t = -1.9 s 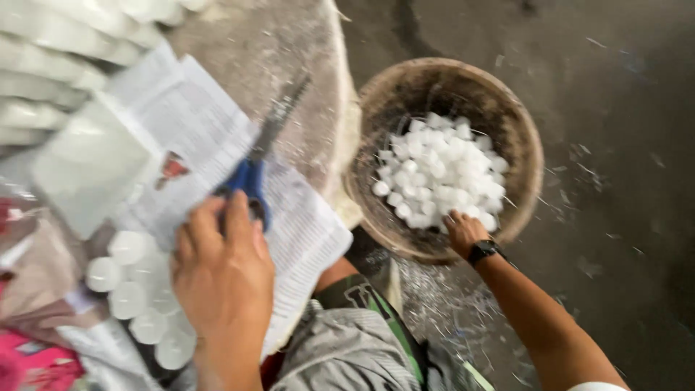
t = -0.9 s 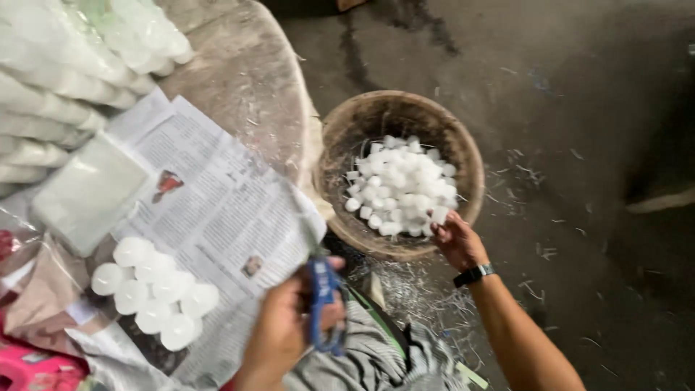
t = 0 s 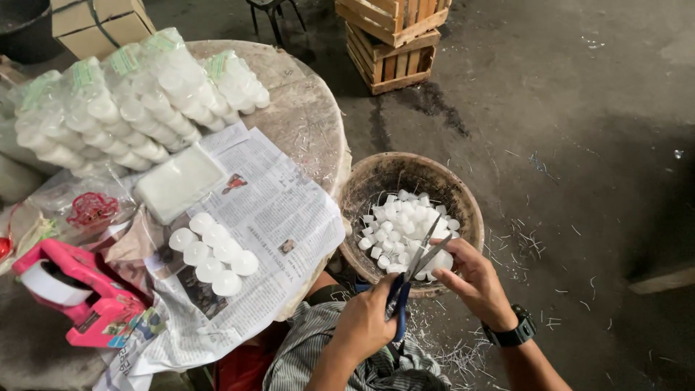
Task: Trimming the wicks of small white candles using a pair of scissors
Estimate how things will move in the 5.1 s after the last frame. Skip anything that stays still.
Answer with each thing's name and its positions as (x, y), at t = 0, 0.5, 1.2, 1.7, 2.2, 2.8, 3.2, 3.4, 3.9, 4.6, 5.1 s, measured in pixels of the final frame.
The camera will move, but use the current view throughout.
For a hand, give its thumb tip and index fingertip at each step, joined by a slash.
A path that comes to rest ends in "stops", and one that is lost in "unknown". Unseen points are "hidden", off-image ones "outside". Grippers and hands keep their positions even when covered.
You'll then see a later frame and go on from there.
blue-handled scissors: (408, 277) (413, 279) (397, 296) (390, 294) (405, 290) (404, 295) (390, 299) (399, 301) (411, 290) (414, 291) (374, 258)
small white candle: (440, 261) (437, 262) (438, 268) (445, 260) (439, 268) (433, 271) (436, 258) (438, 256) (437, 256) (449, 251) (454, 251)
left hand: (403, 306)/(401, 278) (411, 312)/(408, 285) (381, 327)/(377, 287) (390, 321)/(383, 297) (397, 324)/(394, 290) (397, 323)/(397, 299) (390, 333)/(378, 300) (395, 335)/(385, 300) (410, 322)/(400, 295) (411, 320)/(403, 301) (377, 269)/(379, 251)
right hand: (434, 270)/(430, 248) (432, 270)/(432, 249) (450, 274)/(431, 252) (454, 269)/(440, 244) (447, 264)/(429, 255) (442, 269)/(422, 259) (447, 269)/(444, 238) (444, 271)/(442, 241) (436, 272)/(443, 246) (445, 263)/(457, 252) (460, 263)/(467, 244)

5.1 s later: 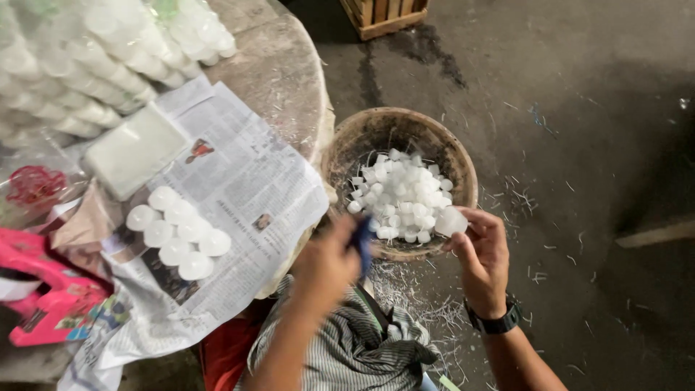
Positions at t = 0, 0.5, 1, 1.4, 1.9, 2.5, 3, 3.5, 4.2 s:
blue-handled scissors: (363, 230) (245, 129) (238, 135) stops
small white candle: (451, 222) (441, 234) (431, 239) (431, 240) (413, 246) hidden hidden hidden (212, 260)
gray striped cloth: (347, 342) (347, 342) (308, 315) (290, 324) (285, 326) (289, 322) (291, 326) (312, 322) (333, 322)
left hand: (366, 243)/(368, 223) (269, 174)/(264, 169) (358, 272)/(363, 254) (366, 280)/(375, 263) (338, 259)/(343, 230) (375, 277)/(370, 251) (376, 278)/(367, 254) (341, 264)/(360, 263) (190, 283)/(158, 268)
right hand: (458, 235)/(466, 214) (454, 245)/(452, 220) (434, 253)/(438, 227) (442, 250)/(421, 230) (426, 251)/(411, 229) (414, 258)/(403, 230) (385, 272)/(375, 247) (350, 249)/(340, 224) (213, 268)/(188, 258)

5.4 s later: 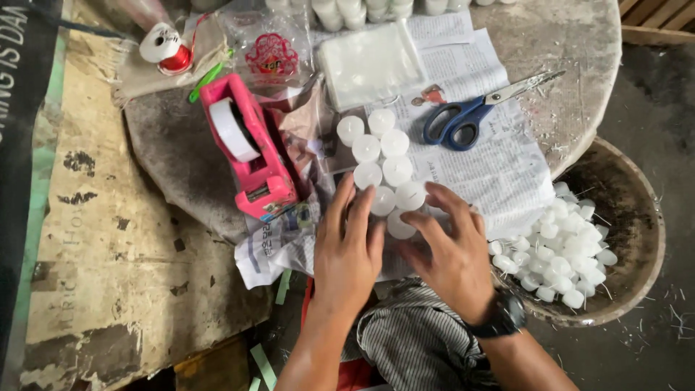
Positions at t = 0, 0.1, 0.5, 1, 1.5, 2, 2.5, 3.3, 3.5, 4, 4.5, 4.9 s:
blue-handled scissors: (482, 105) (482, 105) (478, 103) (473, 104) (512, 203) (552, 300) (598, 336) (604, 347) (574, 329) (598, 338) (599, 343) (593, 334)
small white candle: hidden hidden hidden hidden (522, 256) (651, 296) (686, 359) outside outside outside outside outside
left hand: (379, 222)/(374, 193) (397, 234)/(388, 212) (473, 139)/(479, 116) (477, 125)/(475, 109) (577, 241)/(559, 198) (565, 341)/(552, 282) (596, 375)/(600, 336) (596, 388)/(594, 354) (582, 373)/(579, 344) (556, 362)/(594, 312) (556, 366)/(585, 322) (597, 385)/(594, 339)
right hand: (401, 245)/(413, 220) (424, 260)/(444, 224) (587, 262)/(590, 259) (518, 267)/(517, 258) (520, 255)/(522, 250) (673, 308)/(648, 286) outside/(692, 355) outside outside outside outside outside

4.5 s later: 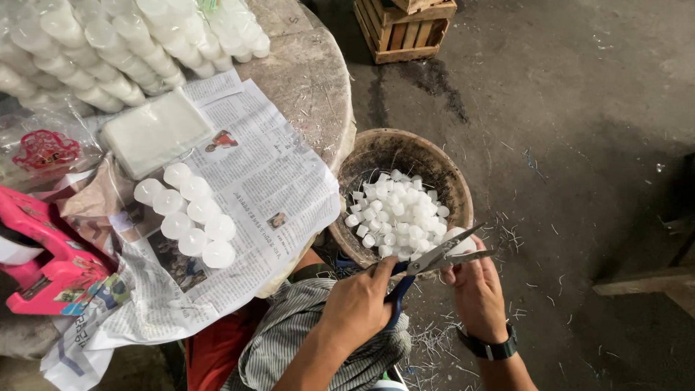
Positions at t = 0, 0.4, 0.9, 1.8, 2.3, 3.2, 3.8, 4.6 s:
blue-handled scissors: (413, 268) (394, 262) (416, 274) (294, 134) stops
small white candle: (460, 243) (470, 241) (469, 244) (438, 263) (441, 263) (430, 264) (423, 265) (383, 255)
gray striped cloth: (304, 335) (304, 335) (304, 335) (304, 335) (314, 325) (263, 339) (252, 347) (253, 355)
left hand: (389, 300)/(391, 257) (400, 295)/(386, 264) (414, 306)/(401, 272) (287, 157)/(290, 164) (389, 340)/(392, 336) (386, 278)/(392, 270) (380, 272)/(384, 257) (383, 272)/(378, 253)
right hand: (474, 253)/(451, 236) (487, 249)/(473, 225) (465, 259)/(476, 231) (446, 278)/(449, 254) (448, 274)/(447, 252) (440, 265)/(419, 251) (434, 264)/(414, 251) (404, 271)/(395, 260)

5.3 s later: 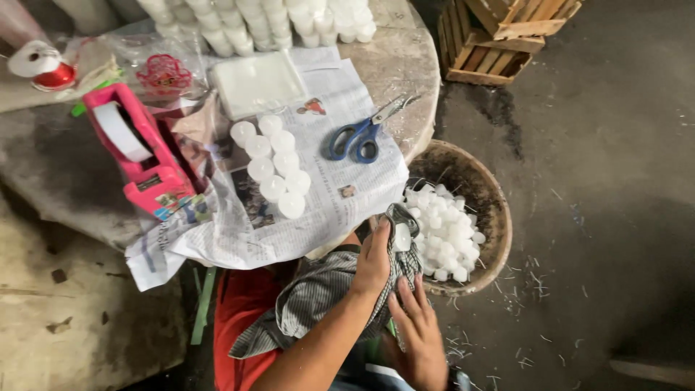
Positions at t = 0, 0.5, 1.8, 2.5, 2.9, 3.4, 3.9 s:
small white candle: (291, 205) (291, 205) (280, 195) (274, 198) stops
small white candle: (401, 237) (418, 265) (301, 189) stops
group of small white candles: (271, 159) (271, 159) (271, 159) (269, 141) stops
left hand: (384, 226)/(385, 217) (406, 241)/(395, 269) (281, 203)/(275, 190) (233, 119)/(232, 105) (232, 145)/(224, 120) (205, 225)/(231, 217) unknown
right hand: (389, 322)/(395, 292) (407, 274)/(421, 249) (310, 200)/(298, 178) (291, 104)/(287, 97) (316, 116)/(310, 100) (323, 170)/(326, 133) (307, 274)/(289, 252)

